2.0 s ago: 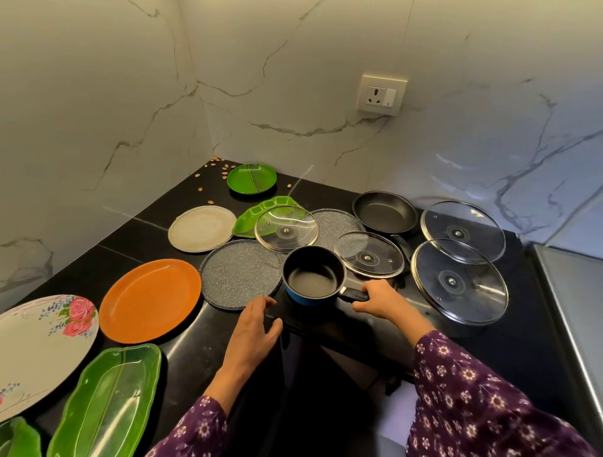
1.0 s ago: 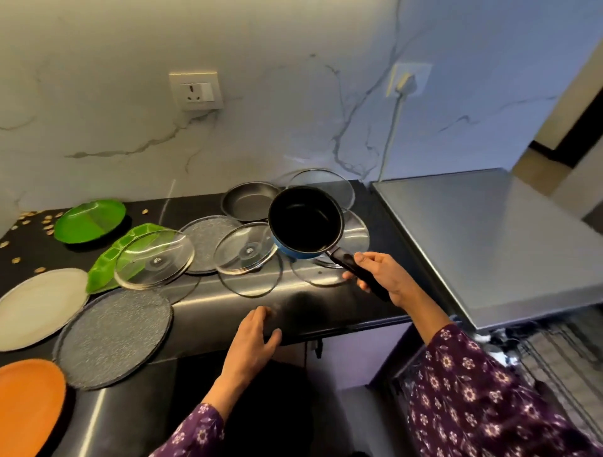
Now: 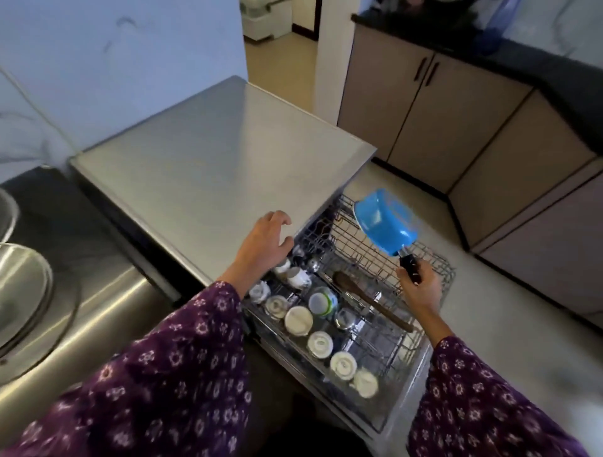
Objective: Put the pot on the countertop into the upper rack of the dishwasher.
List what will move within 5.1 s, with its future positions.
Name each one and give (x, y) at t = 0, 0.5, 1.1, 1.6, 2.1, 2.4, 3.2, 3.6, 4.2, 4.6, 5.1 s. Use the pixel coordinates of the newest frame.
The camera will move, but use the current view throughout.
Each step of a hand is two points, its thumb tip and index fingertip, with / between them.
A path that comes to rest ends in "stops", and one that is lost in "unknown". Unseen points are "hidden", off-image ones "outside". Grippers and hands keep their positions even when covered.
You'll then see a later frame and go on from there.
small blue saucepan: (385, 221) (346, 240) (341, 236) stops
left hand: (290, 238)/(288, 224) (305, 209)/(303, 203) (301, 213)/(298, 206) (300, 213)/(297, 206) (301, 213)/(298, 205) (300, 212)/(297, 205) (102, 291)/(99, 277) outside outside outside outside
right hand: (400, 269)/(409, 261) (368, 263)/(372, 253) (364, 257)/(367, 246) (366, 257)/(368, 247) (357, 253)/(359, 244) (354, 253)/(359, 245) (205, 221)/(205, 209) outside outside outside outside

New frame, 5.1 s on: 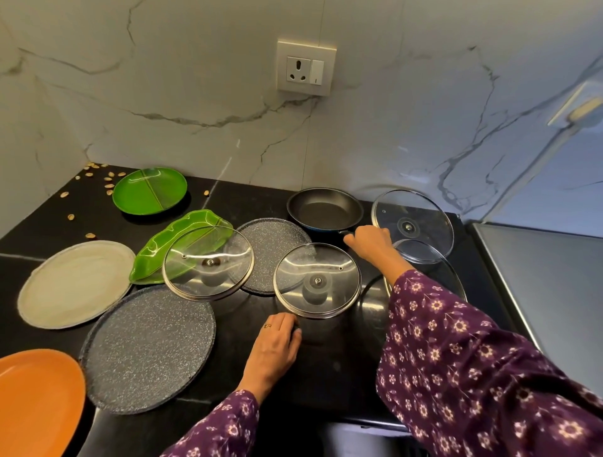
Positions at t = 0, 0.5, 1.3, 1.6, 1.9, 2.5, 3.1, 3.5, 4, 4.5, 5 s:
blue frying pan: (325, 210) (320, 193) outside outside outside outside outside outside outside outside outside
left hand: (298, 329)/(296, 328) (300, 332)/(294, 334) (529, 434)/(513, 428) outside outside outside outside outside outside outside outside
right hand: (351, 233)/(362, 246) (359, 226)/(373, 231) outside outside outside outside outside outside outside outside outside

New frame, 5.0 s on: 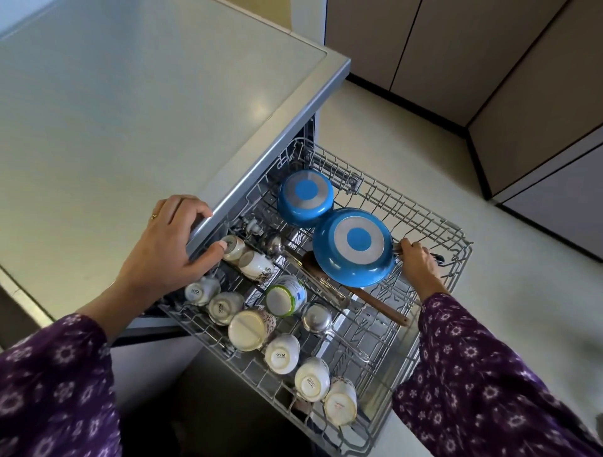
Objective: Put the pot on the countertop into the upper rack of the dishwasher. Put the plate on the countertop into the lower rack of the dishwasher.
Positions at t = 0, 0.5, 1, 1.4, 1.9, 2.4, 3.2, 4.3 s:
blue frying pan: (353, 247) (351, 253) (351, 253) (348, 258) (347, 258) (355, 256) stops
left hand: (223, 243)/(209, 214) (222, 243)/(207, 215) (223, 244)/(209, 216) (222, 243)/(207, 215) (223, 240)/(206, 216) (118, 287)/(114, 258) unknown
right hand: (404, 261)/(404, 245) (400, 260)/(403, 245) (400, 260)/(399, 246) (395, 263)/(396, 247) (385, 264)/(386, 246) (233, 243)/(231, 230) outside unknown

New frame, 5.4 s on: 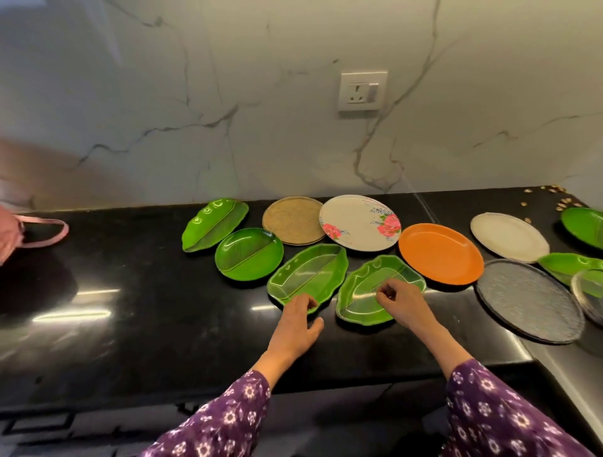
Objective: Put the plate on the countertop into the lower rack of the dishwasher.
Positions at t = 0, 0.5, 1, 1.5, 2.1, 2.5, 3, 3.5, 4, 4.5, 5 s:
round green plate: (249, 254) (249, 254) (249, 253) (301, 239) (558, 390) outside hidden hidden hidden outside outside
left hand: (322, 318)/(316, 305) (267, 267)/(262, 257) (246, 260)/(242, 250) (271, 227)/(265, 219) (468, 330)/(467, 315) outside outside unknown
right hand: (379, 296)/(381, 300) (298, 248)/(301, 252) (280, 254)/(282, 253) (335, 233)/(333, 235) outside outside unknown

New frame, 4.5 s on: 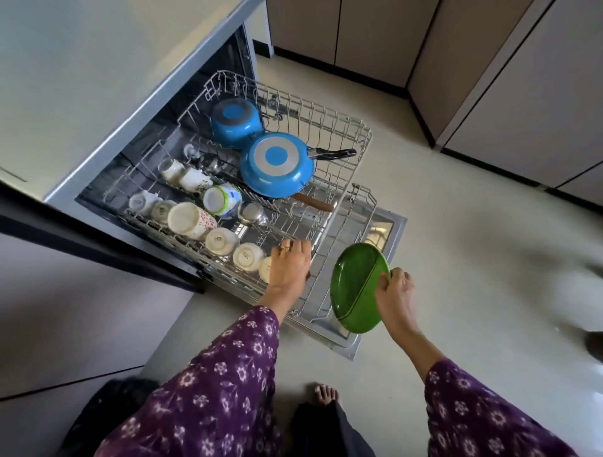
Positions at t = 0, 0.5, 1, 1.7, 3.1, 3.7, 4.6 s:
round green plate: (360, 287) (311, 263) (271, 243) (222, 242) (215, 261) (217, 264) (219, 266)
wire dishwasher rack with cups: (245, 187) (213, 169) (196, 158) (197, 152) (207, 153) stops
left hand: (302, 263)/(305, 248) (249, 243)/(238, 222) (180, 213)/(174, 198) (163, 204)/(151, 188) (180, 259)/(177, 250) (179, 268)/(175, 256) outside
right hand: (385, 272)/(384, 281) (329, 246)/(333, 247) (286, 227)/(292, 224) (232, 237)/(228, 226) (220, 273)/(220, 270) (225, 293)/(230, 272) (34, 360)/(38, 338)

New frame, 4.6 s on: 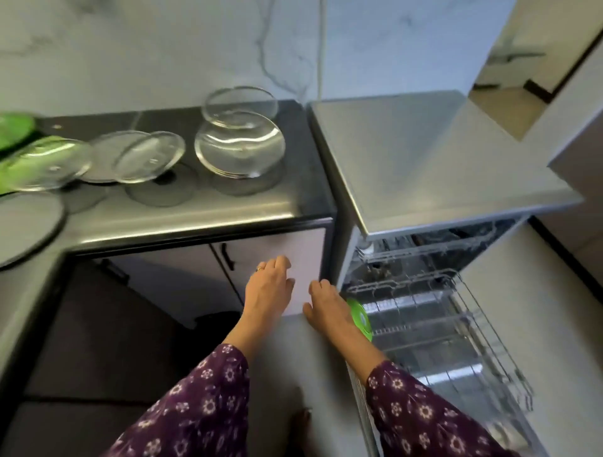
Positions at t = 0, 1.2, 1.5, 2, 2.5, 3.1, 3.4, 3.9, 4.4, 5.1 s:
orange plate: hidden outside outside outside (109, 173) (463, 320) (447, 324) (393, 298) (380, 287) (372, 304)
left hand: (290, 273)/(286, 263) outside outside outside (126, 255)/(121, 258) (397, 258)/(386, 257) (427, 227)/(424, 218) (422, 231)/(417, 217) (417, 228)/(419, 213) (417, 228)/(420, 214)
right hand: (309, 301)/(313, 291) outside outside outside (190, 190)/(190, 184) (501, 321)/(497, 317) (467, 326)/(469, 322) (397, 300)/(398, 291) (386, 298)/(386, 282) (375, 333)/(380, 313)

